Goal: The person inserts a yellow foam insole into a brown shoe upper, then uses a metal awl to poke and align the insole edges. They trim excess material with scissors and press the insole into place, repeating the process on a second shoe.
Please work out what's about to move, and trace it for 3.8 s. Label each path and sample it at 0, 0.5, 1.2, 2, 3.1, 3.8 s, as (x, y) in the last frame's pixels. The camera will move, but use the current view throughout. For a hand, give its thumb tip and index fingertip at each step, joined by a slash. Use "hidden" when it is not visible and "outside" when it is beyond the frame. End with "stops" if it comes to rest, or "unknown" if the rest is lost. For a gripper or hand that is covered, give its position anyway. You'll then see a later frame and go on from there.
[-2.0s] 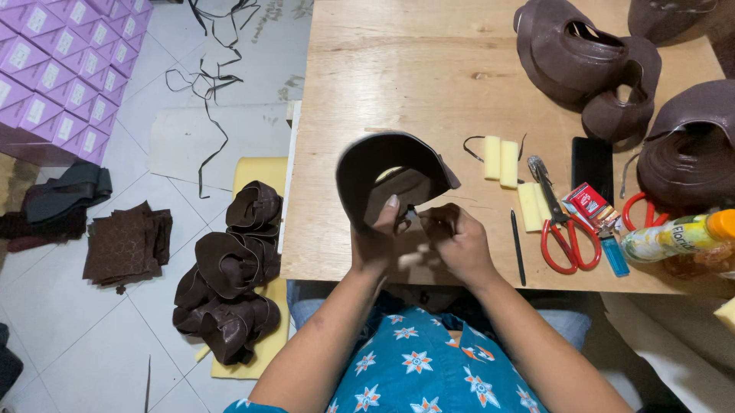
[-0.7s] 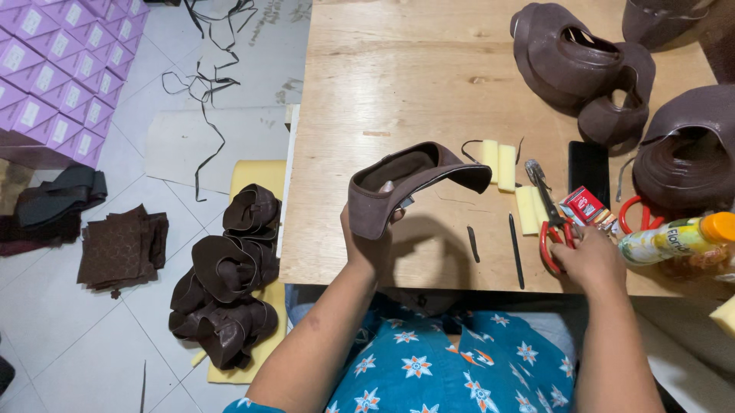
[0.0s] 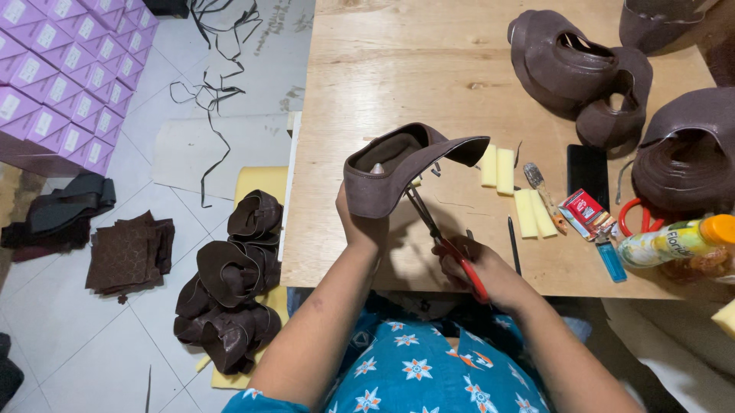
brown leather shoe upper: (402, 170) (400, 170) (430, 213) (431, 213) (419, 157) (454, 189)
red-handled scissors: (446, 244) (439, 238) (409, 197) (403, 197) (464, 216) (483, 229)
left hand: (380, 167)/(380, 166) (376, 167)/(377, 164) (374, 168)/(381, 161) (379, 176)/(379, 168) (381, 191)/(378, 184) (409, 197)/(401, 187)
right hand: (445, 263)/(437, 255) (429, 245)/(436, 255) (437, 247)/(439, 258) (436, 255)/(437, 256) (468, 230)/(480, 217) (422, 218)/(424, 207)

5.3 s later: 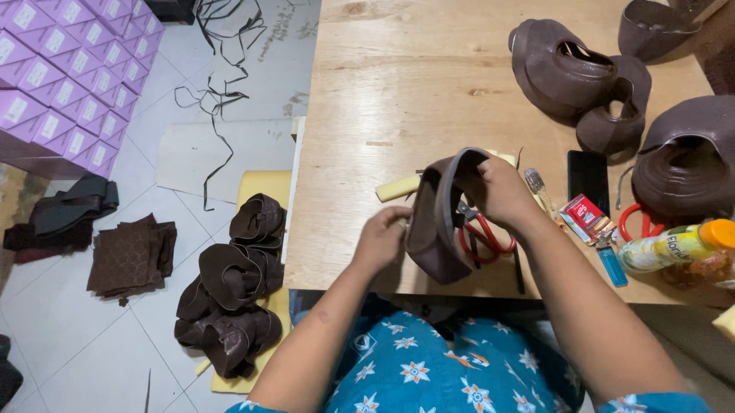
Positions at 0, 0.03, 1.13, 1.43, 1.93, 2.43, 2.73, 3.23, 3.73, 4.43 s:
brown leather shoe upper: (439, 216) (441, 220) (413, 266) (415, 291) (463, 152) (433, 207) (437, 204) (446, 195) (455, 184) (447, 179)
thin metal awl: hidden hidden hidden hidden (438, 262) (435, 271) (438, 274) (439, 274) (446, 273) (447, 280)
left hand: (413, 221)/(418, 204) (406, 216)/(413, 203) (394, 207)/(398, 210) (416, 221)/(417, 212) (436, 232)/(430, 200) (413, 209)/(414, 201) (413, 212)/(412, 199) (411, 214)/(412, 209) (405, 216)/(404, 200) (398, 215)/(389, 197)
right hand: (453, 185)/(452, 181) (454, 184)/(452, 182) (434, 216)/(445, 209) (423, 226)/(430, 222) (441, 196)/(448, 202) (440, 208)/(430, 211) (432, 220)/(427, 225) (439, 215)/(436, 214) (446, 213)/(446, 206) (440, 220)/(438, 222)

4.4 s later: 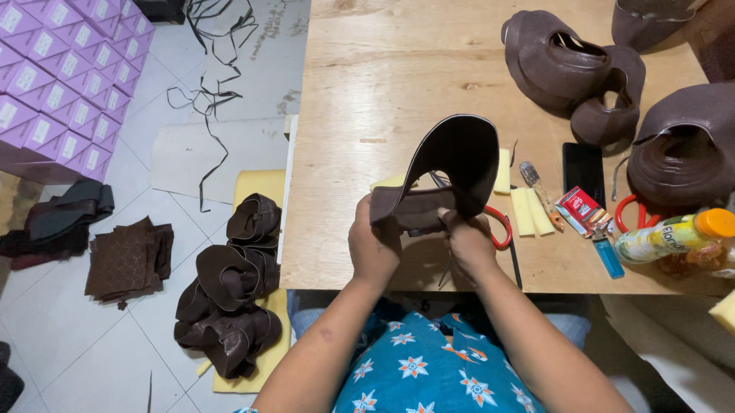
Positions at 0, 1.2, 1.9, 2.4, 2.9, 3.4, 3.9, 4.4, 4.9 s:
brown leather shoe upper: (442, 174) (449, 146) (471, 181) (418, 151) (431, 171) (417, 152) (403, 165) (438, 234) (441, 240)
left hand: (394, 213)/(384, 195) (415, 215)/(413, 205) (401, 212)/(399, 194) (405, 209)/(412, 210) (398, 196)/(411, 189) (417, 207)/(431, 213) (426, 237)/(435, 190) (416, 219)/(424, 212) (435, 238)/(445, 237)
right hand: (437, 216)/(435, 218) (428, 205)/(429, 198) (435, 220)/(433, 221) (437, 229)/(432, 194) (462, 209)/(444, 205) (440, 212)/(426, 217) (439, 232)/(434, 196) (466, 215)/(454, 210) (457, 216)/(449, 209)

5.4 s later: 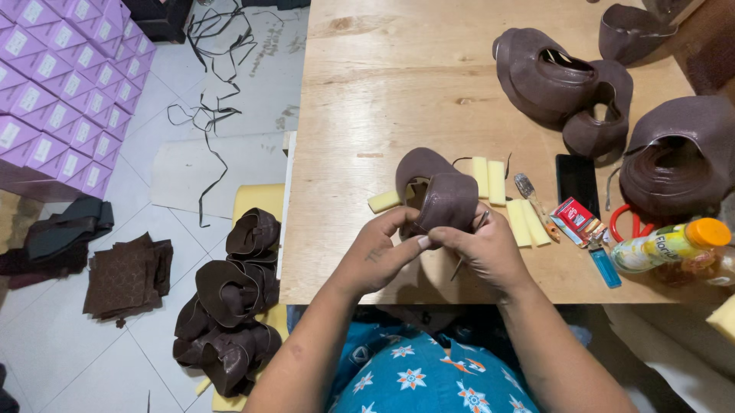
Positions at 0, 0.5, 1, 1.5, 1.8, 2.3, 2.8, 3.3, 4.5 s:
brown leather shoe upper: (436, 193) (442, 189) (458, 199) (453, 174) (415, 198) (444, 168) (414, 189) (432, 192) (216, 266)
left hand: (427, 242)/(430, 228) (431, 243)/(431, 237) (434, 235)/(436, 231) (434, 242)/(439, 236) (417, 224)/(418, 234) (414, 230)/(406, 203) (384, 219)/(374, 197) (398, 229)/(394, 210) (241, 299)/(230, 299)
right hand: (444, 235)/(442, 216) (448, 223)/(439, 214) (450, 217)/(442, 212) (458, 205)/(450, 211) (434, 243)/(427, 223) (442, 236)/(442, 229) (453, 216)/(452, 218) (434, 221)/(431, 220) (434, 242)/(441, 236)

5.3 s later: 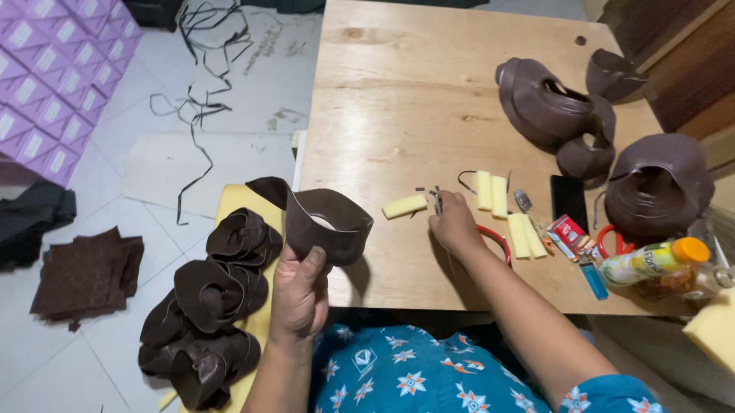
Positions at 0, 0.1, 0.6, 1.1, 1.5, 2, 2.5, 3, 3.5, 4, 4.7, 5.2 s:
brown leather shoe upper: (316, 224) (332, 224) (327, 218) (161, 274) (196, 294) (194, 301) stops
red-handled scissors: (491, 239) (491, 239) (459, 225) (467, 225) (474, 220) (464, 228) (477, 227) stops
thin metal awl: (443, 235) (441, 227) (444, 258) stops
brown leather shoe upper: (613, 77) (613, 77) (613, 77) (613, 77) (613, 77) (613, 77) (613, 77) (613, 77) (609, 76) (611, 82) (517, 97) (432, 169)
left hand: (318, 253)/(316, 230) (319, 239)/(321, 216) (339, 236)/(328, 204) (209, 289)/(189, 285) (181, 322)/(193, 323) (363, 245)/(360, 235) (430, 223)/(417, 229) (421, 237)/(410, 240) (400, 263)/(391, 262) (401, 269)/(393, 269) (427, 230)/(416, 231) (417, 220)/(410, 216)
right hand: (436, 215)/(440, 193) (431, 219)/(437, 196) (453, 242)/(460, 229) (476, 243)/(480, 238) (490, 241)/(492, 235) (477, 249)/(481, 239) (500, 200)/(507, 192) (600, 111)/(608, 106) (601, 100)/(626, 75) (596, 106)/(608, 91) (497, 171)/(501, 162) (467, 253)/(469, 243)

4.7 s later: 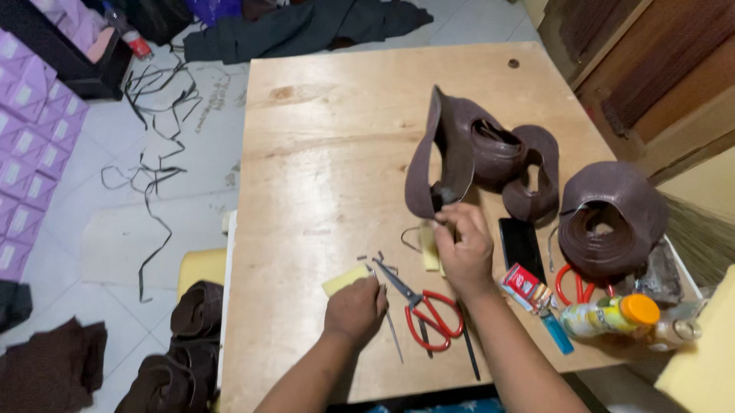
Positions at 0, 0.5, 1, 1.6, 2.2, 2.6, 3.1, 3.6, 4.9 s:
brown leather shoe upper: (441, 155) (365, 241) (355, 295) (341, 307) (315, 313) (316, 326) (322, 323) (317, 321) (316, 319)
yellow foam piece: (446, 253) (446, 253) (446, 253) (446, 253) (446, 253) (446, 253) (446, 253) (446, 253) (369, 300)
left hand: (384, 289)/(374, 292) (372, 281)/(366, 275) (390, 315)/(381, 283) (277, 267)/(284, 270) (371, 296)/(363, 276) (366, 295)/(342, 282) (362, 301)/(343, 281) (360, 305)/(333, 280) (367, 298)/(337, 270)
right hand: (439, 226)/(441, 217) (422, 319)/(421, 310) (410, 296)/(414, 290) (406, 288)/(406, 280) (380, 285)/(381, 275) (374, 279)/(378, 259) (383, 289)/(380, 269) (375, 305)/(382, 275) (379, 302)/(381, 284)

